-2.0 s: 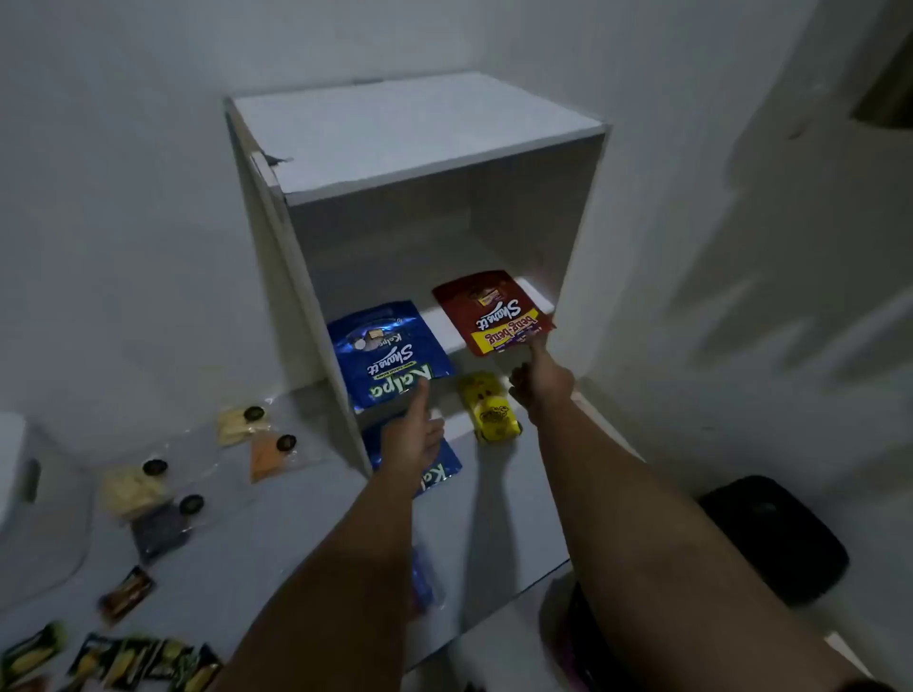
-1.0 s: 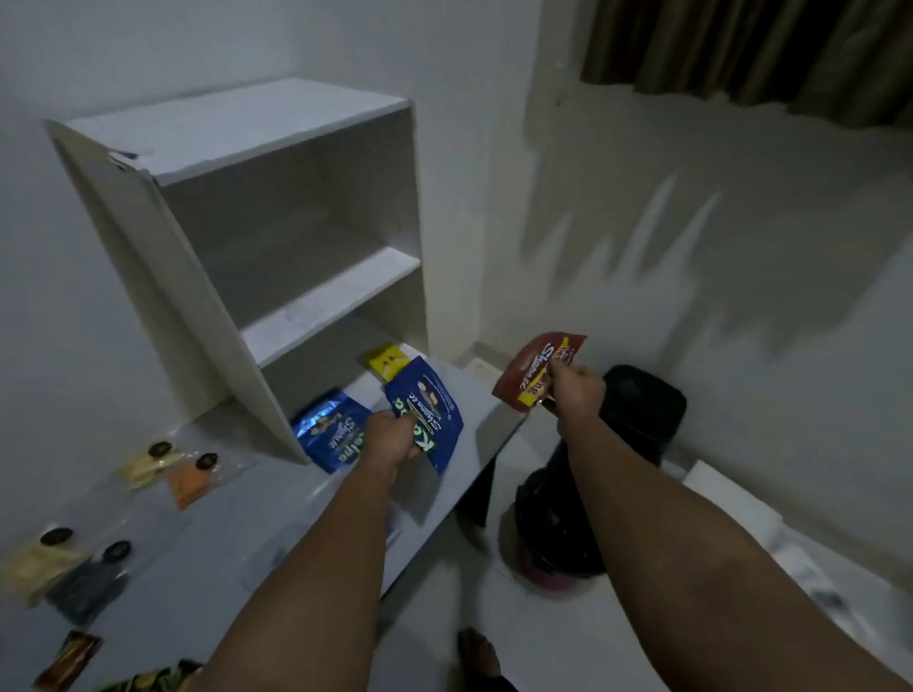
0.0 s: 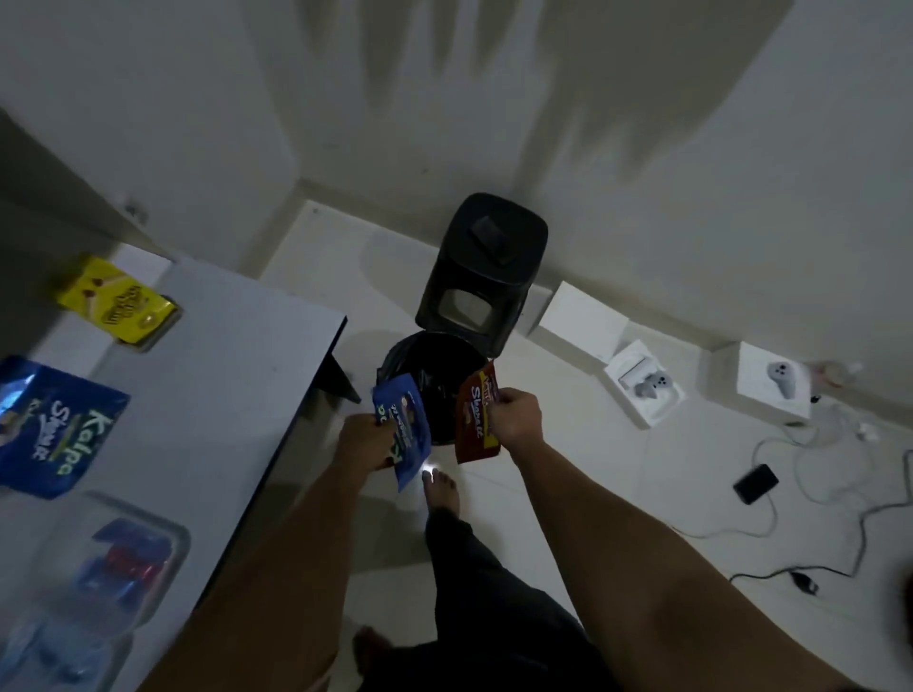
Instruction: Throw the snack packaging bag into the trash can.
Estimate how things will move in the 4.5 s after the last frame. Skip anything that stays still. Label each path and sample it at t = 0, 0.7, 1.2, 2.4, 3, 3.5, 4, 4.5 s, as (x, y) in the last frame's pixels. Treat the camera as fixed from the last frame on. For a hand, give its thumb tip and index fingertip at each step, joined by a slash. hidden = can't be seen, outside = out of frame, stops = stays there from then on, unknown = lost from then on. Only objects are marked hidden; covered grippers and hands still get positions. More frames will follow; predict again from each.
red snack pouch: (476, 414) (430, 396) (430, 396) (430, 396) (430, 396) (430, 396) (430, 396) hidden
blue Kalpa snack pouch: (50, 425) (50, 425) (50, 425) (30, 403) (187, 332) (390, 352) (393, 390) (396, 429)
yellow snack pouch: (118, 301) (118, 301) (118, 301) (111, 298) (271, 289) (477, 347) (459, 362) hidden
left hand: (395, 429)/(398, 439) (403, 355)/(399, 356) (234, 353)/(245, 366) (49, 440)/(21, 460) (177, 370)/(186, 372) (370, 368)/(374, 375) (444, 381)/(430, 381) (313, 479)/(303, 480)
right hand: (494, 412)/(485, 405) (473, 345)/(469, 346) (357, 305)/(360, 305) (117, 328)/(151, 313) (294, 318)/(302, 314) (482, 369)/(492, 357) (476, 380)/(487, 367) (397, 444)/(403, 429)

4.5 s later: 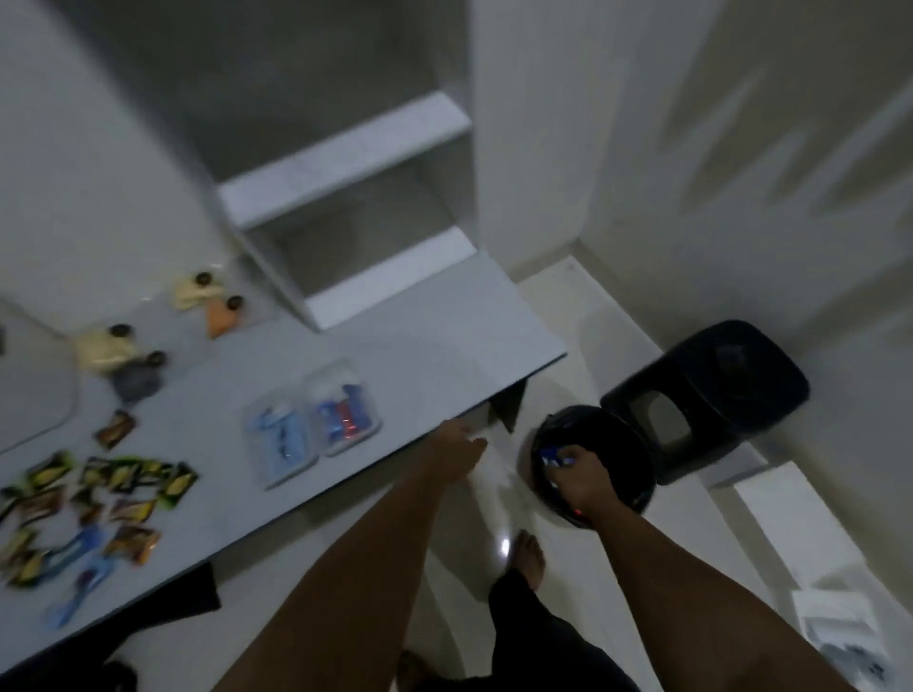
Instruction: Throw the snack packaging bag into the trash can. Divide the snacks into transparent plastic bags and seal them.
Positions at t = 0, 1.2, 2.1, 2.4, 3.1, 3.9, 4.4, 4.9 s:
clear bag of yellow snack sticks: (111, 344) (111, 344) (106, 336) (72, 313) outside outside outside outside
left hand: (479, 446)/(468, 443) (87, 423)/(87, 420) (102, 347)/(99, 346) (67, 328)/(71, 328) outside outside outside outside
right hand: (547, 471)/(556, 465) (165, 370)/(163, 369) (152, 314)/(145, 314) (88, 284)/(88, 286) outside outside outside outside

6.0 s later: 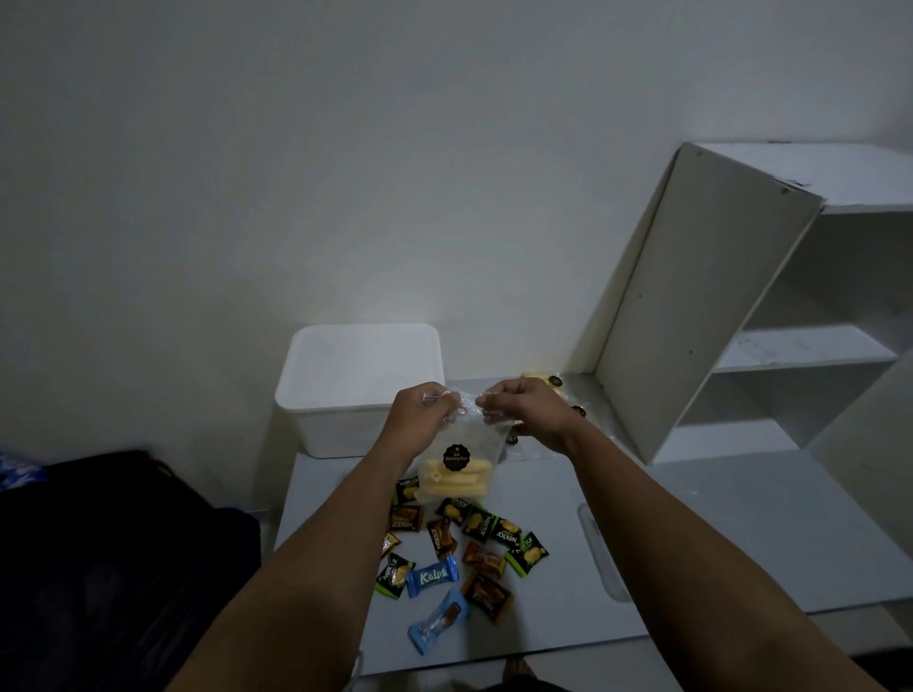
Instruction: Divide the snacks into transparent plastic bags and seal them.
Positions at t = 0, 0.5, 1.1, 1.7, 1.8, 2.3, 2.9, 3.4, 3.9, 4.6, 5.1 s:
clear bag of yellow snack sticks: (458, 454) (457, 447) (460, 435) (462, 454) (462, 455) (478, 462) (486, 459) (478, 453) (495, 426) (484, 441) (480, 434)
left hand: (454, 397)/(457, 405) (456, 393)/(457, 400) (439, 386)/(449, 390) (456, 396)/(465, 403) (457, 397)/(464, 404) (480, 406)/(483, 419) (481, 392)/(491, 415) (468, 388)/(479, 411) (468, 389)/(476, 404) (470, 389)/(472, 408) (471, 395)/(475, 418)
right hand: (480, 402)/(481, 409) (488, 391)/(486, 400) (494, 385)/(492, 390) (485, 402)/(487, 407) (484, 404)/(487, 409) (497, 412)/(499, 419) (509, 408)/(513, 415) (505, 406)/(508, 416) (501, 390)/(502, 399) (481, 403)/(478, 411) (483, 396)/(480, 402)

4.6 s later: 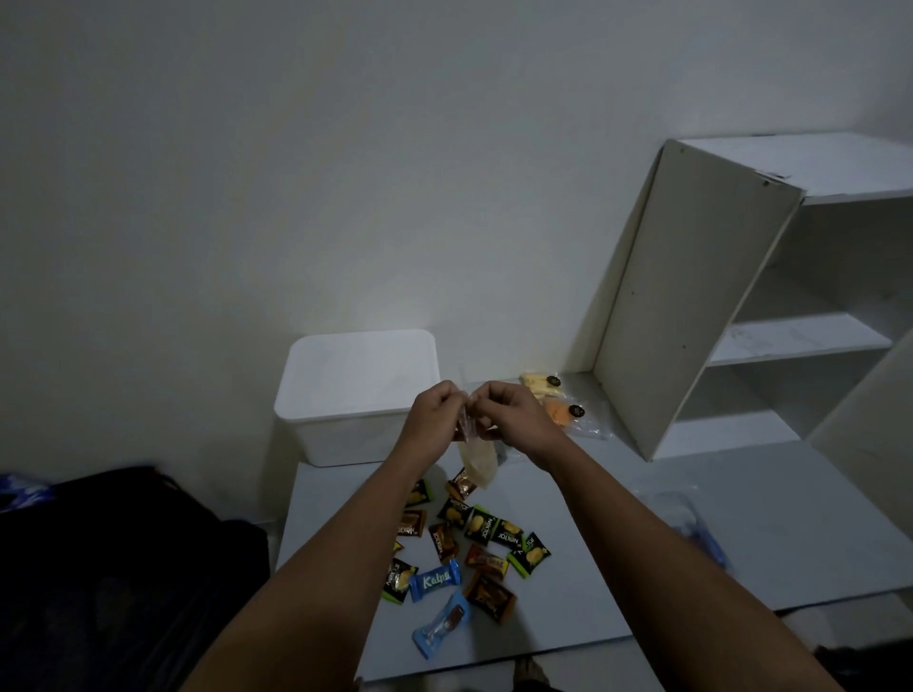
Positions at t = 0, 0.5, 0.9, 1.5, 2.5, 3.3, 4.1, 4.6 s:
clear bag of yellow snack sticks: (476, 442) (473, 436) (475, 444) (458, 440) (473, 388) (509, 404) (464, 370) (464, 370)
left hand: (461, 392)/(464, 410) (463, 398)/(468, 420) (460, 390)/(464, 411) (455, 379)/(448, 400) (492, 415)/(490, 420) (488, 384)/(489, 387) (509, 380)/(508, 375) (553, 391)/(538, 386)
right hand: (473, 406)/(470, 414) (475, 398)/(472, 405) (474, 391)/(471, 401) (474, 419)/(468, 413) (504, 414)/(499, 410) (528, 399)/(522, 399) (550, 361)/(546, 356) (567, 386)/(579, 385)

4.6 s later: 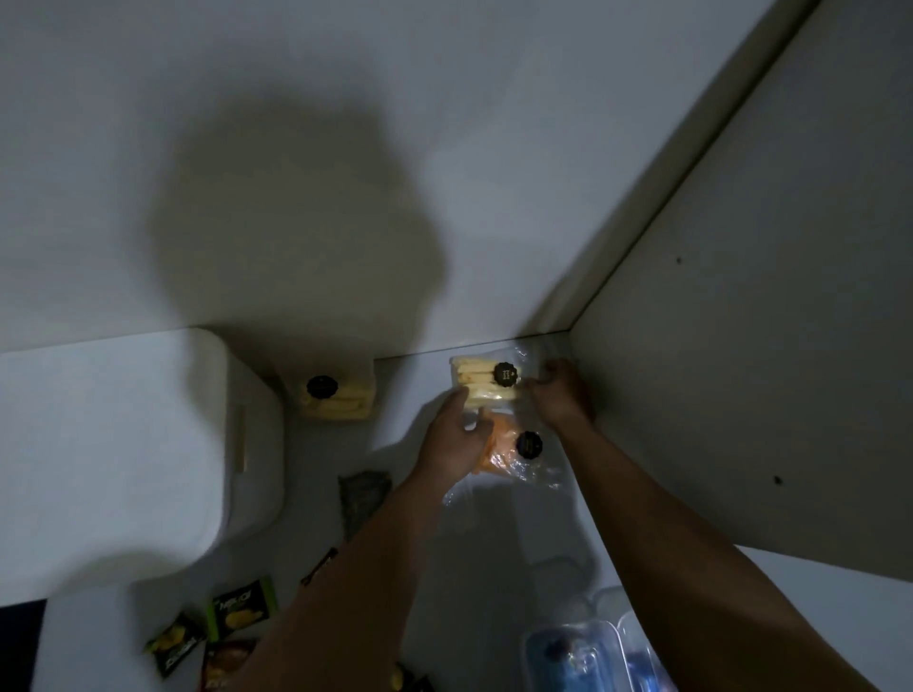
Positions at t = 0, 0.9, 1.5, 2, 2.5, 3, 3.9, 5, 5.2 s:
clear bag of yellow snack sticks: (496, 377) outside outside outside outside outside outside outside outside
left hand: (487, 413)/(467, 387) (304, 675)/outside outside outside outside outside outside outside outside
right hand: (519, 381)/(541, 368) outside outside outside outside outside outside outside outside

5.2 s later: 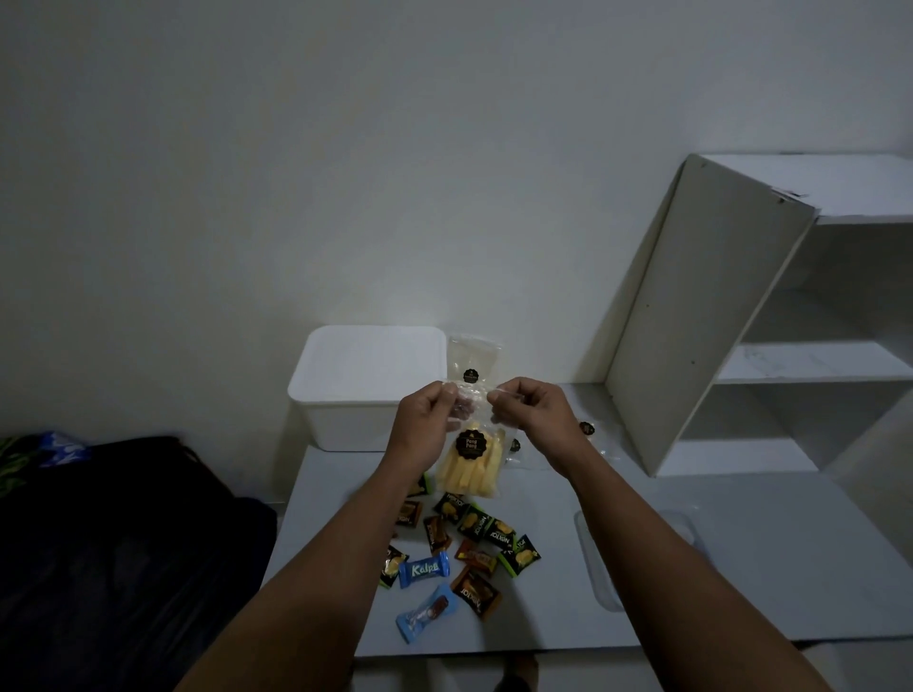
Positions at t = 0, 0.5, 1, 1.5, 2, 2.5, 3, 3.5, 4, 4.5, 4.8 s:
clear bag of yellow snack sticks: (471, 444) (471, 456) (455, 467) (462, 466) (468, 445) (471, 445) (468, 445) (468, 434) (478, 445) (487, 453) (485, 443)
left hand: (448, 387)/(466, 401) (455, 396)/(470, 412) (453, 401)/(463, 419) (459, 401)/(454, 406) (449, 409)/(461, 421) (457, 403)/(463, 421) (460, 408)/(455, 425) (458, 401)/(455, 422) (460, 408)/(465, 425) (466, 405)/(471, 424) (474, 411)/(477, 429)
right hand: (491, 396)/(493, 404) (482, 405)/(486, 413) (471, 414)/(477, 425) (470, 415)/(480, 429) (469, 412)/(464, 418) (465, 412)/(461, 412) (474, 412)/(472, 409) (473, 413)/(469, 409) (484, 442)/(476, 429) (481, 415)/(481, 426) (491, 413)/(490, 425)

